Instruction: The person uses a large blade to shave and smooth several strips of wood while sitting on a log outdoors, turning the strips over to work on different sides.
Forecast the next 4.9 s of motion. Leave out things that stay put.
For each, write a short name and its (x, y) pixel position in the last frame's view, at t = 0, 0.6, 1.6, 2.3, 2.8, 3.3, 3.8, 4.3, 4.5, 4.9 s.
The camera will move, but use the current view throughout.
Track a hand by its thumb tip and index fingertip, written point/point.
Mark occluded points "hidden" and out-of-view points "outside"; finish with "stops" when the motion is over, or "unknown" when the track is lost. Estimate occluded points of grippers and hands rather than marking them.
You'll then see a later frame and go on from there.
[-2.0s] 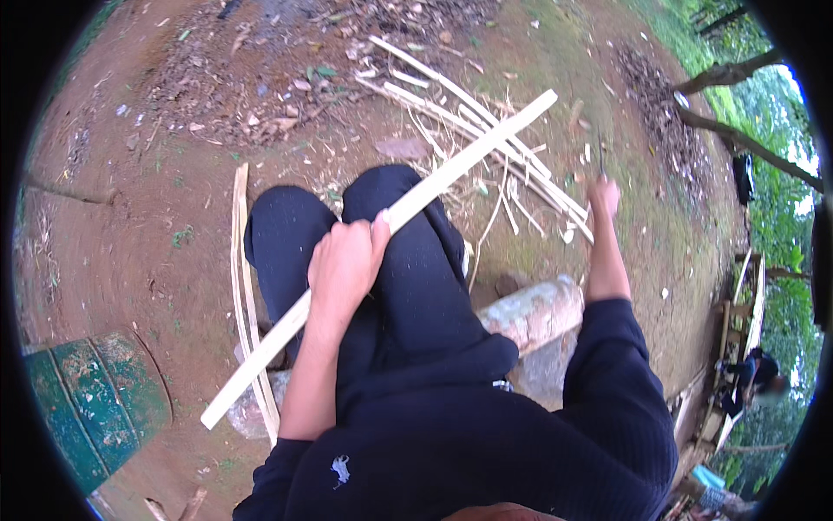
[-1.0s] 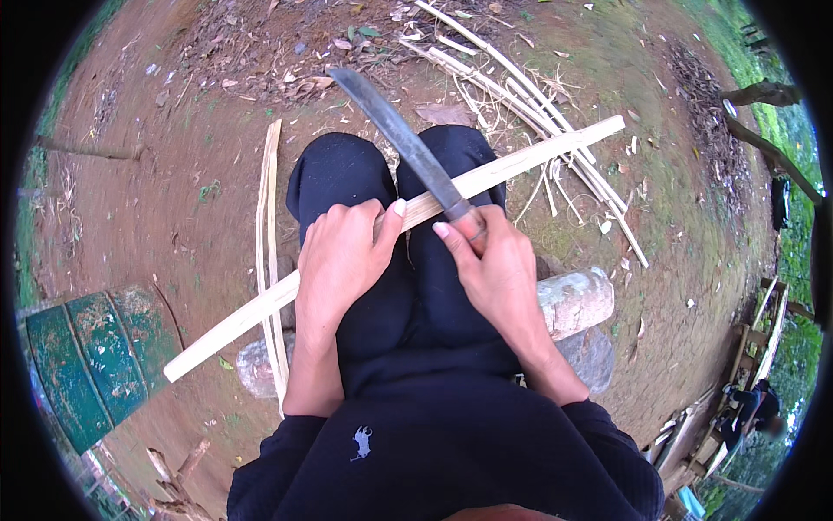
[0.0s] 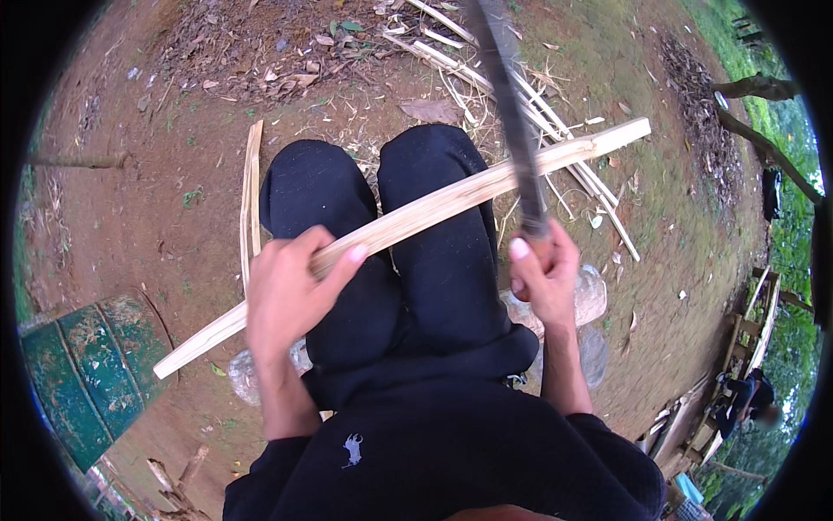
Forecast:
machete with a reddish-brown handle: (515, 130) (580, 148) (488, 134) (547, 122) (532, 122) (495, 126) (499, 131) (505, 146) (649, 161) (502, 158)
wide pale bamboo strip with a dark back: (404, 221) (405, 209) (409, 200) (421, 205) (419, 209) (417, 217) (413, 217) (408, 221) (410, 212) (424, 211)
left hand: (357, 248)/(325, 265) (282, 274)/(262, 266) (495, 168)/(482, 170) (516, 171)/(499, 172) (509, 170)/(491, 168) (509, 176)/(492, 172) (504, 173)/(487, 173) (496, 178)/(477, 182) (497, 175)/(479, 183) (508, 171)/(493, 196)
right hand: (510, 243)/(518, 243) (551, 208)/(552, 221) (518, 205)/(538, 212) (573, 194)/(579, 196) (562, 194)/(569, 199) (542, 192)/(549, 197) (547, 191)/(552, 194) (563, 193)/(569, 197) (629, 193)/(627, 202) (538, 211)/(546, 220)

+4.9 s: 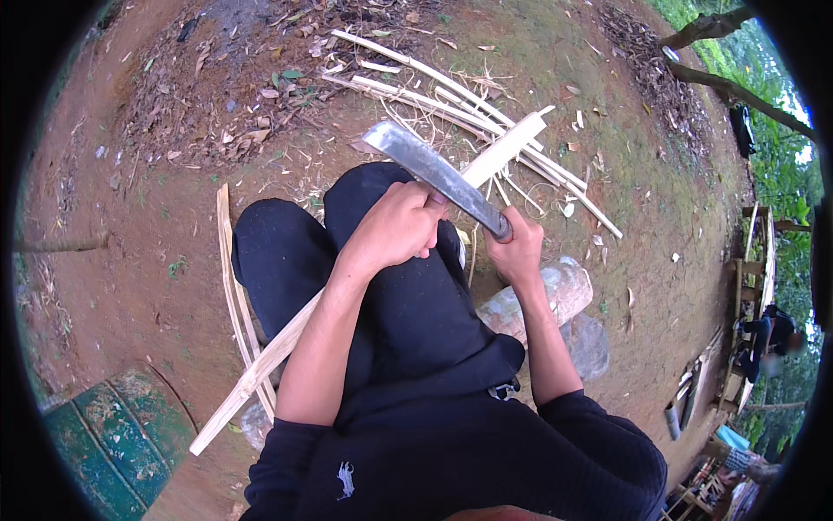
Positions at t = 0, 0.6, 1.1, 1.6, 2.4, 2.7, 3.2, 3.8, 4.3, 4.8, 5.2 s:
machete with a reddish-brown handle: (445, 177) (456, 176) (429, 175) (436, 170) (434, 161) (577, 140) (498, 164) (599, 165) (439, 170) (610, 158) (469, 167)
wide pale bamboo strip with a dark back: (374, 249) (373, 252) (372, 249) (367, 253) (371, 250) (364, 266) (371, 249) (363, 266) (366, 260) (365, 258) (372, 260)
left hand: (445, 191)/(438, 218) (436, 191)/(432, 219) (436, 186)/(432, 221) (440, 188)/(432, 218) (442, 200)/(425, 216) (434, 213)/(422, 229) (435, 205)/(427, 226) (435, 219)/(426, 237) (445, 216)/(437, 233) (437, 206)/(433, 221) (445, 215)/(438, 231)
right hand: (492, 220)/(503, 227) (505, 200)/(512, 196) (496, 200)/(506, 200) (500, 197)/(507, 194) (490, 212)/(500, 212) (576, 182)/(581, 184) (516, 227)/(522, 233) (574, 212)/(575, 223) (502, 214)/(513, 212) (589, 205)/(588, 212) (518, 219)/(528, 222)

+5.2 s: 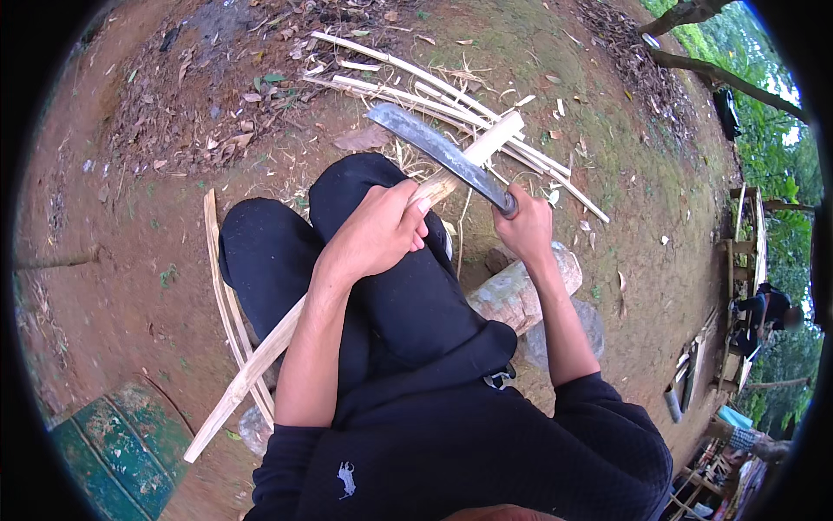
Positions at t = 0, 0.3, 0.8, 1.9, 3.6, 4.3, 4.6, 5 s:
machete with a reddish-brown handle: (449, 155) (510, 138) (450, 157) (447, 141) (401, 144) (400, 133) (589, 180) (462, 134)
wide pale bamboo strip with a dark back: (357, 250) (355, 255) (356, 243) (359, 242) (346, 246) (338, 243) (327, 244) (342, 239)
left hand: (426, 200)/(420, 218) (429, 207)/(423, 219) (415, 198)/(416, 207) (417, 199)/(418, 210) (402, 196)/(402, 209) (396, 187)/(398, 199) (375, 189)/(382, 198) (405, 193)/(400, 204)
right hand: (501, 203)/(511, 206) (527, 175)/(531, 174) (498, 205)/(505, 208) (488, 197)/(497, 205) (479, 171)/(482, 166) (485, 157)/(490, 152) (565, 205)/(565, 209) (490, 192)/(498, 197)

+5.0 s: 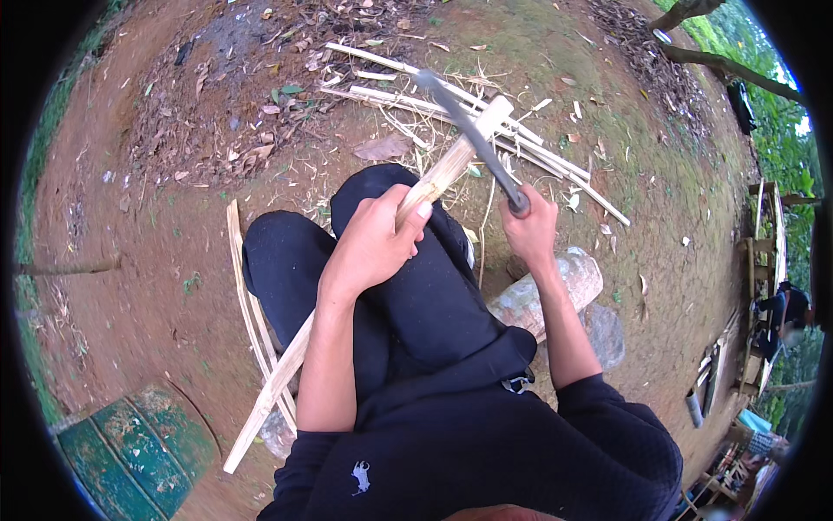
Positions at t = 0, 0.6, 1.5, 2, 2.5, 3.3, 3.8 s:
machete with a reddish-brown handle: (479, 143) (493, 151) (550, 152) (441, 153) (571, 172) (576, 172) (561, 160)
wide pale bamboo strip with a dark back: (363, 251) (355, 250) (361, 263) (358, 273) (348, 292) (389, 287) (360, 331)
left hand: (424, 206)/(420, 216) (416, 189)/(407, 198) (424, 206)/(422, 220) (427, 212)/(417, 226) (434, 209)/(428, 215) (291, 371)/(281, 372) (361, 350)/(324, 357)
right hand: (509, 201)/(516, 206) (522, 187)/(527, 179) (546, 204)/(550, 212) (512, 182)/(520, 181) (559, 194)/(558, 200) (545, 195)/(551, 205) (529, 202)/(537, 208)

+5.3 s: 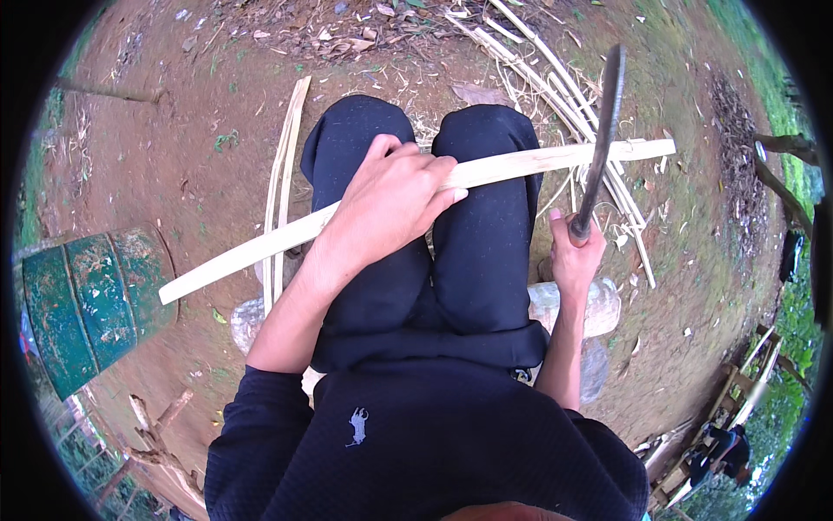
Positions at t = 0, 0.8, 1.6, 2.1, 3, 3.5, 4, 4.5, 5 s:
machete with a reddish-brown handle: (601, 150) (523, 156) (482, 187) (565, 164) (480, 205) (576, 172) (618, 164) (628, 157) (660, 161)
wide pale bamboo strip with a dark back: (410, 186) (452, 204) (516, 204) (518, 205) (522, 197) stops
left hand: (452, 200)/(448, 164) (392, 234)/(372, 263) (475, 223)/(451, 248) (473, 222)/(450, 248) (464, 225)/(437, 248) (464, 227)/(438, 247) (462, 227)/(438, 244) stops
right hand: (556, 212)/(562, 235) (538, 228)/(548, 238) (545, 237)/(554, 232) (572, 231)/(576, 239) (534, 240)/(543, 241) (571, 228)/(575, 232) (603, 219)/(605, 220) (617, 211)/(618, 217) (639, 202)/(637, 210)

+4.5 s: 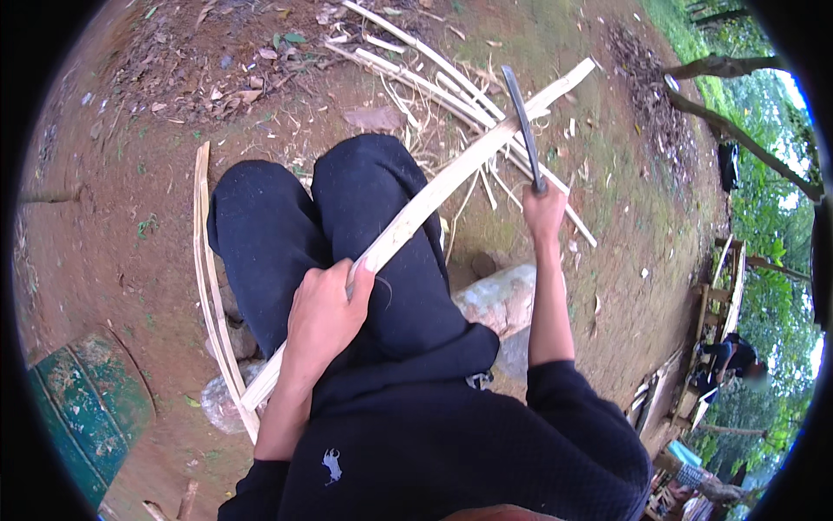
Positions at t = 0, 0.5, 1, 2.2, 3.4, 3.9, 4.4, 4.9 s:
machete with a reddish-brown handle: (527, 134) (562, 128) (589, 172) (402, 234) (371, 253) (383, 243) (491, 185) (472, 181)
wide pale bamboo strip with a dark back: (416, 212) (415, 216) (430, 221) (399, 258) (402, 254) (399, 253) (407, 248) (400, 244)
left hand: (368, 266)/(350, 288) (366, 267)/(347, 286) (364, 277)/(348, 293) (370, 282)/(356, 273) (363, 274)/(354, 277) (357, 271)/(347, 287) (357, 259)/(344, 297) (346, 262)/(337, 298)
right hand: (529, 191)/(532, 196) (550, 174)/(551, 182) (580, 181)/(575, 184) (474, 259)/(482, 259) (452, 272)/(457, 263) (461, 257)/(469, 250) (486, 239)/(491, 245) (493, 232)/(497, 234)

